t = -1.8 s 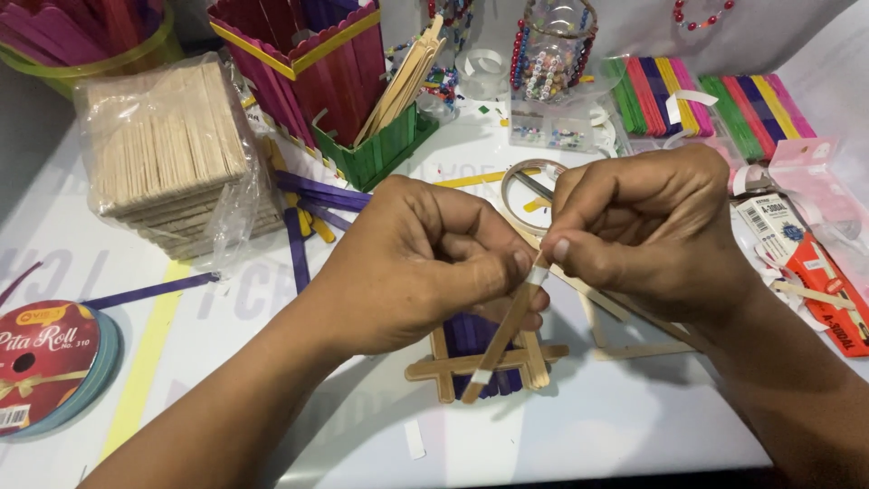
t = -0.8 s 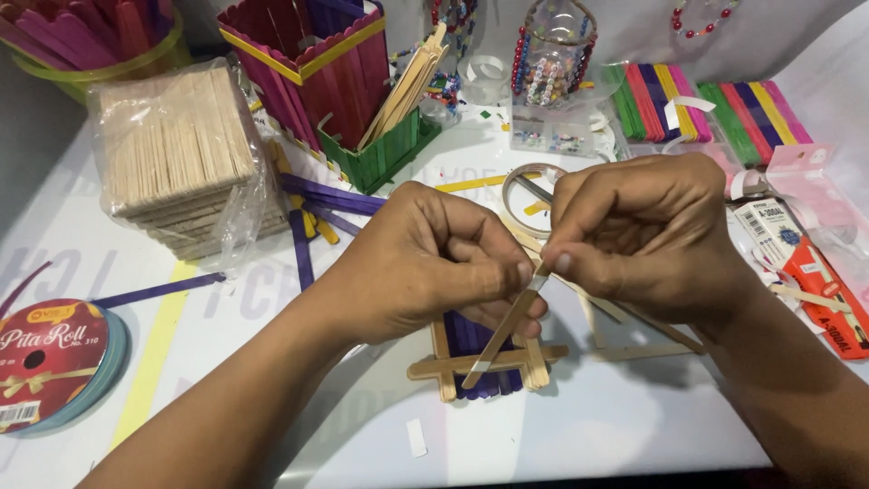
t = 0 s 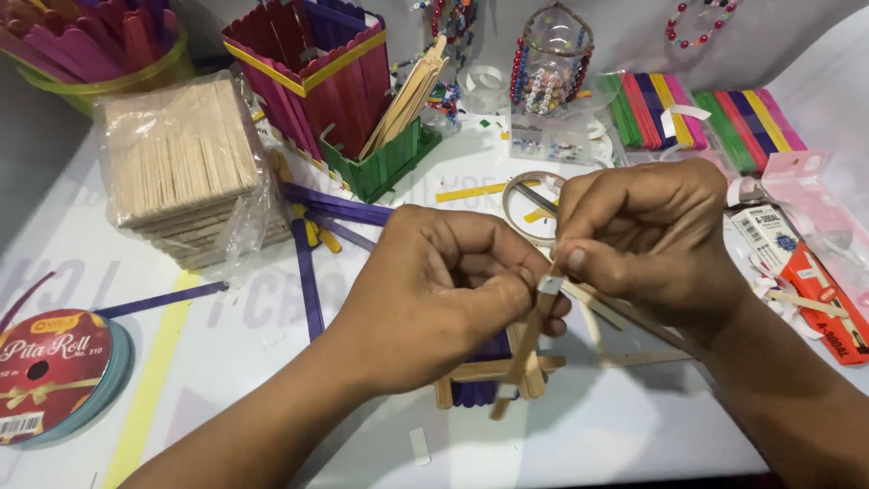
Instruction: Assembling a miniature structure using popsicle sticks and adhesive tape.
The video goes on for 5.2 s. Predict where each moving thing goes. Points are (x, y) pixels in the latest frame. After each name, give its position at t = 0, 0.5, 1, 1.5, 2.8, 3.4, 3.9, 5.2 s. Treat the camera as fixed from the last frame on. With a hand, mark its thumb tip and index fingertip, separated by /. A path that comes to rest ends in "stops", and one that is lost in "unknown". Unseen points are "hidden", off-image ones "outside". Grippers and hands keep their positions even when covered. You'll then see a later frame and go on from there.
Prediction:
plain wooden popsicle stick with tape: (528, 340) (540, 359) (538, 361) (551, 377) (555, 369) (532, 325) (538, 342) (520, 341)
left hand: (533, 280)/(548, 289) (521, 310)/(547, 319) (537, 310)/(548, 325) (554, 315)/(556, 328) (558, 324)/(558, 317) (539, 311)/(540, 299) (538, 302)/(548, 287) (546, 308)/(540, 307)
right hand: (556, 255)/(559, 259) (552, 283)/(567, 281) (548, 292)/(568, 287) (561, 306)/(572, 297) (573, 295)/(574, 280) (550, 271)/(549, 261) (564, 265)/(567, 257) (569, 279)/(559, 261)

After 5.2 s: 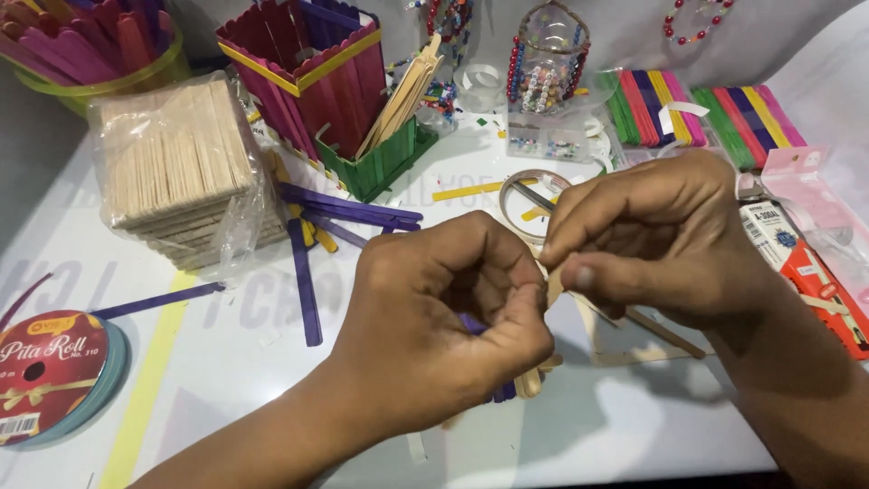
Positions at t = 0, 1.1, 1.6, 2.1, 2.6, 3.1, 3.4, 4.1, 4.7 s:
plain wooden popsicle stick with tape: (511, 340) (530, 255) (565, 225) (579, 201) (591, 205) (592, 196) (591, 209) (594, 234) (606, 257)
left hand: (537, 306)/(530, 305) (426, 178)/(431, 176) (527, 278)/(536, 292) (524, 259)/(548, 276) (542, 294)/(548, 305) (551, 321)/(561, 292) (544, 290)/(552, 301) (546, 296)/(544, 289) (544, 321)/(555, 314)
right hand: (560, 277)/(551, 258) (598, 167)/(586, 163) (626, 141)/(605, 139) (550, 220)/(546, 227) (547, 254)/(544, 246) (557, 225)/(554, 232) (554, 262)/(549, 252) (567, 268)/(546, 252) (578, 310)/(571, 291)

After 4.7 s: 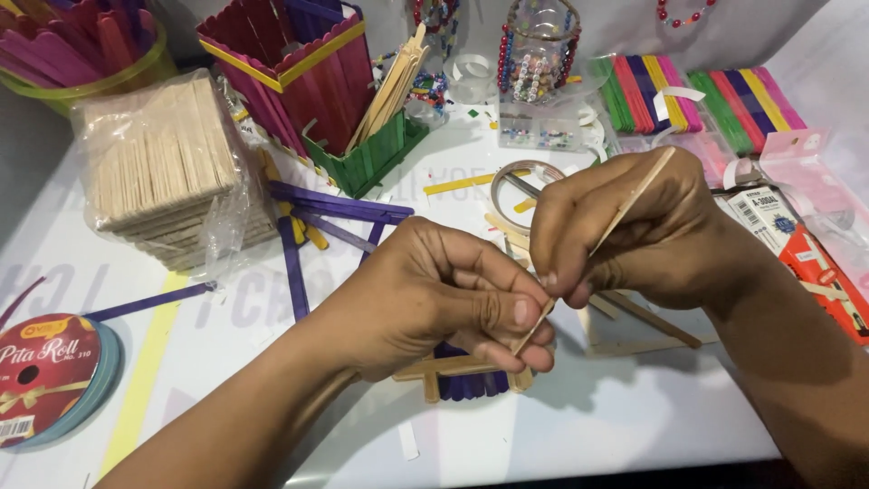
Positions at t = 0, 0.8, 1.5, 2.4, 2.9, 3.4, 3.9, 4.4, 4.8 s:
plain wooden popsicle stick with tape: (595, 250) (584, 229) (594, 246) (610, 152) (608, 202) (583, 244) (576, 243) (571, 209) (572, 202)
left hand: (533, 317)/(545, 309) (532, 302)/(547, 298) (539, 321)/(552, 312) (530, 192)/(483, 237) (509, 253)/(479, 292) (551, 319)/(559, 314) (541, 336)/(548, 322) (543, 302)/(548, 283) (535, 286)/(531, 274)
right hand: (566, 305)/(559, 286) (559, 282)/(543, 259) (572, 302)/(563, 285) (604, 172)/(587, 167) (596, 227)/(584, 234) (574, 271)/(566, 278) (553, 292)/(544, 286) (561, 246)/(540, 227) (556, 232)/(552, 221)

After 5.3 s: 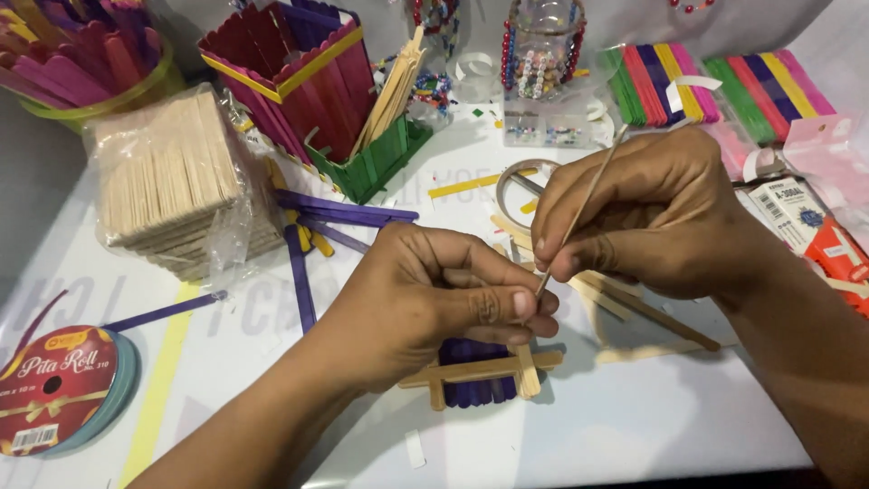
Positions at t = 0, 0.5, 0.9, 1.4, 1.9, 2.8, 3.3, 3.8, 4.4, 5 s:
plain wooden popsicle stick with tape: (578, 217) (579, 252) (572, 216) (557, 197) (568, 180) (509, 242) (499, 263) (485, 223) (472, 224) (455, 254)
left hand: (531, 307)/(539, 295) (532, 332)/(544, 314) (521, 287)/(523, 284) (513, 269)/(506, 264) (415, 180)/(431, 177) (407, 168)/(430, 138) (446, 208)/(449, 206) (412, 177)/(413, 182) (396, 233)/(404, 225) (393, 260)/(399, 250)
right hand: (550, 278)/(551, 250) (561, 301)/(552, 283) (556, 256)/(527, 235) (547, 226)/(520, 204) (563, 214)/(545, 192) (517, 270)/(509, 249) (510, 277)/(495, 265) (555, 249)/(538, 263) (540, 238)/(533, 230) (525, 258)/(524, 259)

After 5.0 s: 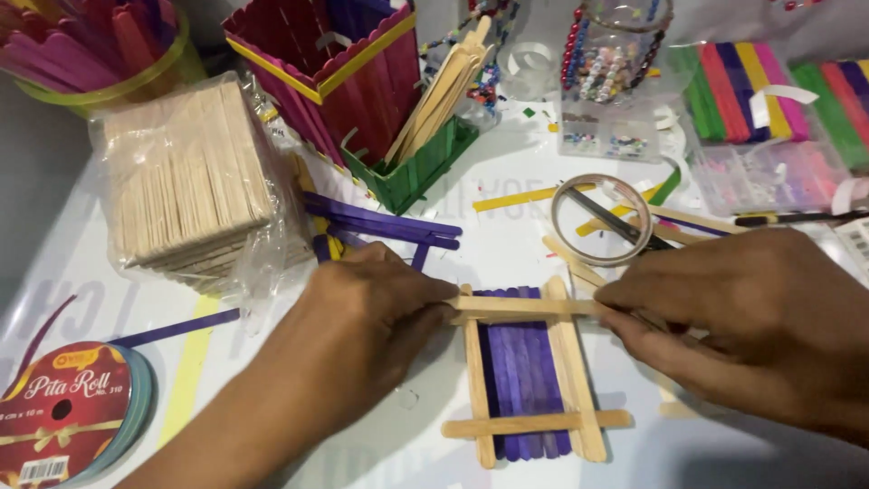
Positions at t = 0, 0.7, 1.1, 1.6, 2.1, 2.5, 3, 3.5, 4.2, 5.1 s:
left hand: (450, 307)/(456, 294) (461, 315)/(462, 312) (461, 317)/(466, 308) (459, 318)/(460, 311) (453, 332)/(471, 312) (458, 315)/(457, 325) (461, 316)/(452, 334) (463, 318)/(464, 321) (465, 319)/(467, 319) (450, 322)/(452, 336)
right hand: (608, 319)/(602, 315) (587, 316)/(583, 318) (585, 318)/(583, 315) (584, 317)/(585, 315) (594, 321)/(591, 315) (588, 318)/(585, 318) (605, 322)/(595, 330) (617, 339)/(583, 313) (619, 328)/(612, 332) (590, 327)/(581, 304)

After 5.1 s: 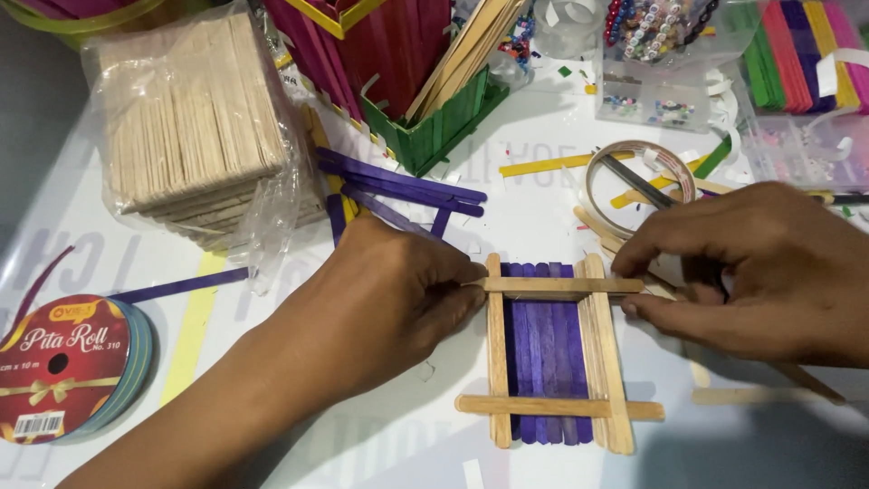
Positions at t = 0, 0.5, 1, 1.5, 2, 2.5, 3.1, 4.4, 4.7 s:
plain wooden popsicle stick with tape: (559, 285) (543, 287) (555, 283) (567, 272) (558, 273) (557, 269) (571, 286) (585, 283) (605, 269)
popsicle stick frame with purple base: (550, 350) (550, 350) (560, 351) (560, 348) (555, 349) (550, 350) (552, 352) (577, 358) (575, 358)
left hand: (476, 291)/(477, 307) (477, 289)/(458, 314) (477, 282)/(475, 301) (484, 278)/(480, 258) (479, 280)/(484, 259) (498, 278)/(493, 257) (498, 285)/(475, 279) (620, 415)/(555, 294) (610, 399)/(565, 289)
right hand: (626, 305)/(618, 279) (552, 301)/(545, 274) (624, 302)/(620, 259) (625, 293)/(620, 280) (627, 298)/(613, 281) (627, 294)/(609, 283) (632, 321)/(623, 301) (581, 302)/(592, 288) (602, 289)/(615, 279)

